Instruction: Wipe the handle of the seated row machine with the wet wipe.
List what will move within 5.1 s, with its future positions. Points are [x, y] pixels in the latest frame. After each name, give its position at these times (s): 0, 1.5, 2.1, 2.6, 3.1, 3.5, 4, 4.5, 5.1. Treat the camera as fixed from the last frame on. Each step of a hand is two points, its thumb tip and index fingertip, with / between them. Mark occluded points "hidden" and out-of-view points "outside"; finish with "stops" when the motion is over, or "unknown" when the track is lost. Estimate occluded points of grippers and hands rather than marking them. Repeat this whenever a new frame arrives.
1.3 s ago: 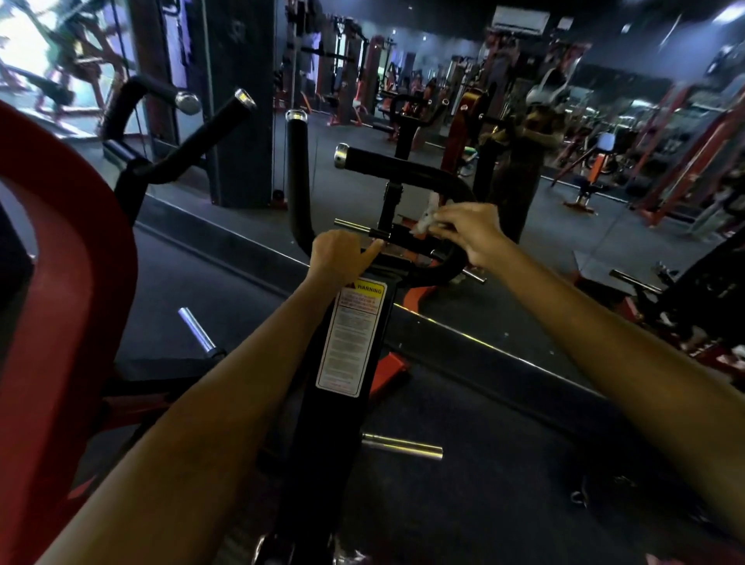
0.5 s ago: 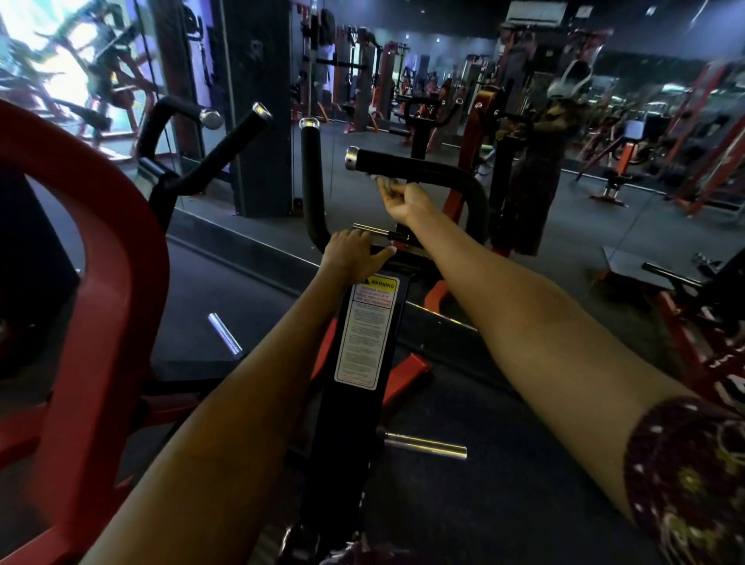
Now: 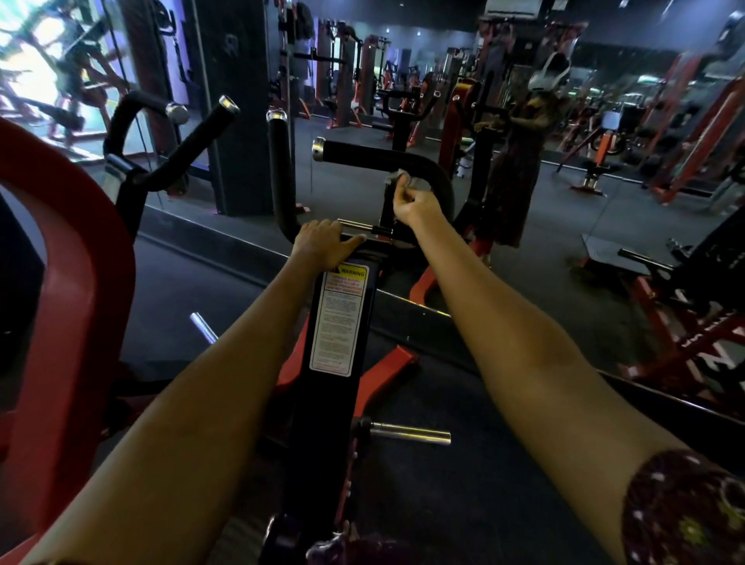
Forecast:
small white wet wipe: [398, 176] [377, 161] [359, 166] [435, 188] [425, 163] [419, 240] [433, 193] [398, 243] [394, 265]
right hand: [409, 186]/[405, 185] [389, 157]/[379, 157] [370, 161]/[363, 159] [451, 195]/[440, 195] [435, 169]/[427, 166] [432, 242]/[423, 242] [446, 194]/[439, 193] [401, 256]/[397, 253] [398, 271]/[394, 270]

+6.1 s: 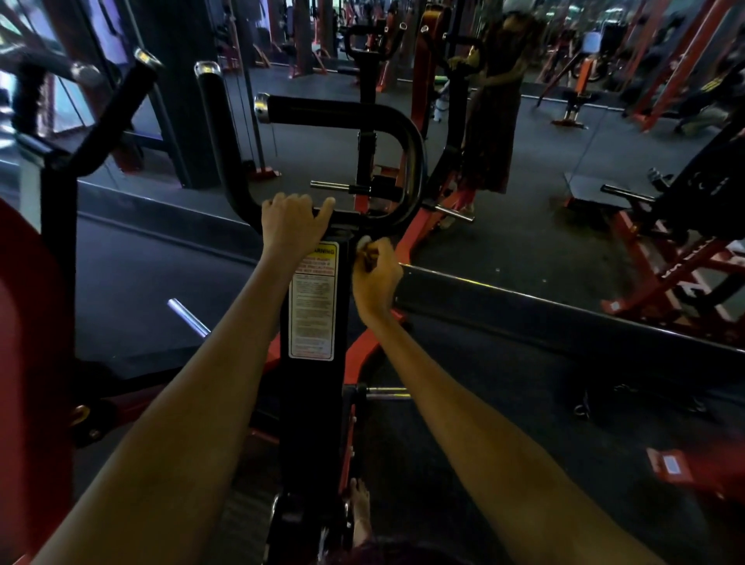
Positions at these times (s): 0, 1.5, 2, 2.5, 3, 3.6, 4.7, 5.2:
small white wet wipe: [364, 245] [404, 235] [432, 182] [425, 195] [409, 147] [381, 210] [395, 183] [394, 174]
right hand: [368, 239]/[366, 256] [391, 240]/[392, 235] [426, 189]/[425, 187] [419, 211]/[422, 202] [419, 150]/[418, 149] [394, 212]/[380, 200] [404, 184]/[398, 179] [402, 190]/[399, 179]

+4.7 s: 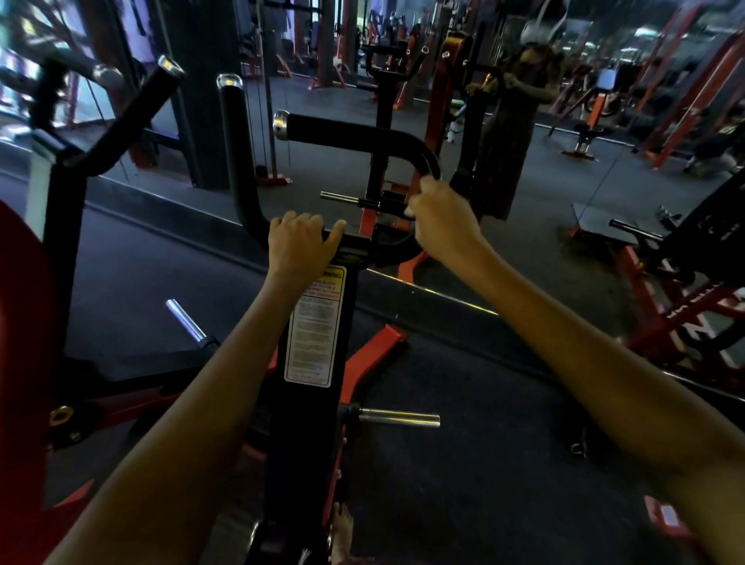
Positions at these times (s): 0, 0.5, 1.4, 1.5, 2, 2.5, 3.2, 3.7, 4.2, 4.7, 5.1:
small white wet wipe: [410, 211] [409, 202] [408, 157] [399, 148] [315, 135] [283, 116] [224, 128] [223, 119] [220, 96] [229, 163] [220, 137]
left hand: [340, 218]/[319, 240] [342, 218]/[318, 238] [341, 218]/[318, 239] [340, 219]/[317, 237] [339, 218]/[318, 239] [338, 219]/[318, 232] [315, 218]/[304, 231] [314, 217]/[305, 229] [304, 218]/[308, 231] stops
right hand: [418, 212]/[413, 206] [416, 218]/[414, 207] [423, 150]/[411, 152] [417, 137]/[403, 141] [325, 115]/[312, 124] [296, 101]/[286, 104] [229, 129]/[229, 124] [222, 116]/[228, 115] [219, 95]/[226, 98] [224, 150]/[223, 147] [221, 129]/[223, 126]

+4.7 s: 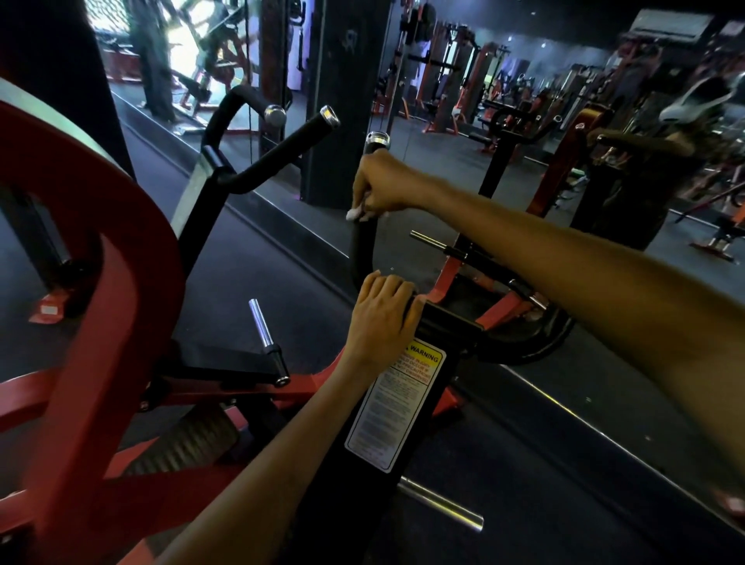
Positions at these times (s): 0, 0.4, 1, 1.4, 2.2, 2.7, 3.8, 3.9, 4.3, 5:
small white wet wipe: [356, 214] [355, 189] [348, 241] [351, 225] [372, 309] [378, 294] [362, 270] [364, 265] [358, 140] [343, 283]
left hand: [417, 291]/[413, 296] [418, 292]/[412, 298] [420, 293]/[417, 294] [457, 398]/[418, 317] [451, 400]/[414, 325] [449, 401]/[412, 326] [444, 376]/[409, 305] [447, 361]/[418, 296] [447, 352]/[427, 299] [445, 332]/[427, 295]
right hand: [356, 202]/[355, 199] [359, 183]/[361, 179] [347, 237]/[350, 230] [356, 223]/[353, 222] [375, 298]/[367, 301] [381, 271]/[369, 271] [365, 272]/[368, 268] [371, 246]/[372, 242] [359, 143]/[368, 137] [342, 280]/[343, 274]

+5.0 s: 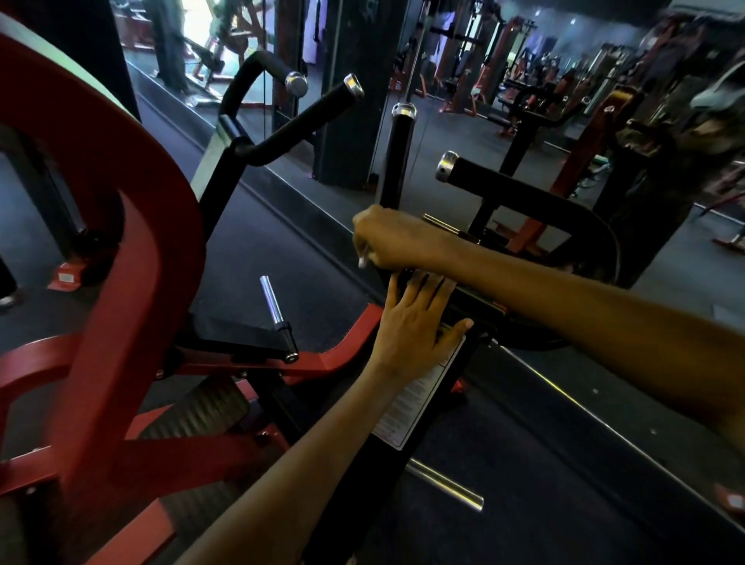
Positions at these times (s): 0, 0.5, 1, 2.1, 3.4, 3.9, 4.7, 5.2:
small white wet wipe: [363, 260] [385, 160] [398, 115] [391, 273] [471, 329] [408, 280] [460, 307] [503, 323]
left hand: [466, 314]/[448, 276] [469, 313]/[449, 276] [468, 315]/[451, 278] [409, 339]/[382, 299] [398, 226]/[408, 208] [395, 232]/[405, 213] [426, 250]/[404, 279] [455, 267]/[438, 287]
right hand: [362, 257]/[364, 251] [383, 162]/[391, 163] [393, 113]/[406, 109] [398, 247]/[390, 246] [479, 330]/[469, 329] [427, 272]/[416, 273] [472, 297]/[467, 292] [516, 315]/[507, 323]

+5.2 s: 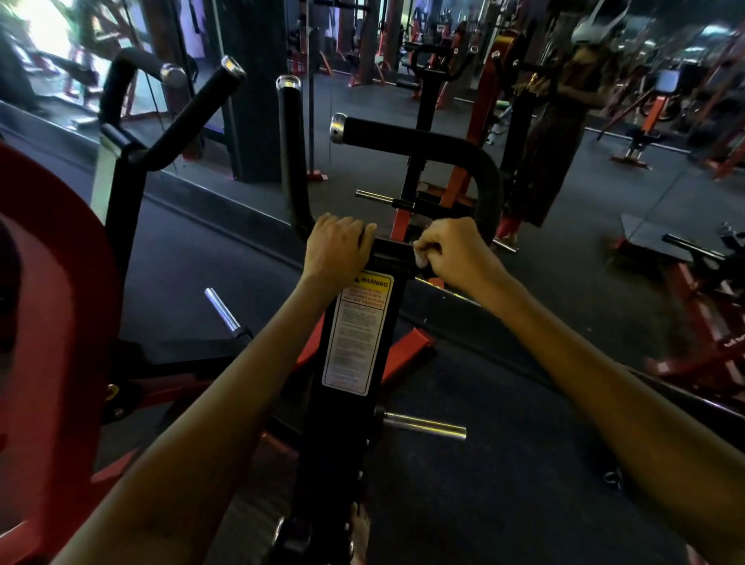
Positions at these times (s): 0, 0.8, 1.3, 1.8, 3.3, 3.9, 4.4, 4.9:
small white wet wipe: [420, 257] [415, 260] [437, 242] [430, 246] [478, 245] [467, 234] [486, 177] [388, 136]
left hand: [370, 220]/[361, 243] [365, 222]/[360, 246] [366, 221]/[357, 248] [408, 231]/[391, 250] stops
right hand: [429, 247]/[424, 257] [419, 254]/[412, 257] [437, 272]/[430, 261] [431, 271]/[425, 265] [476, 249]/[479, 246] [465, 230]/[468, 235] [487, 168]/[485, 172] [379, 123]/[376, 124]

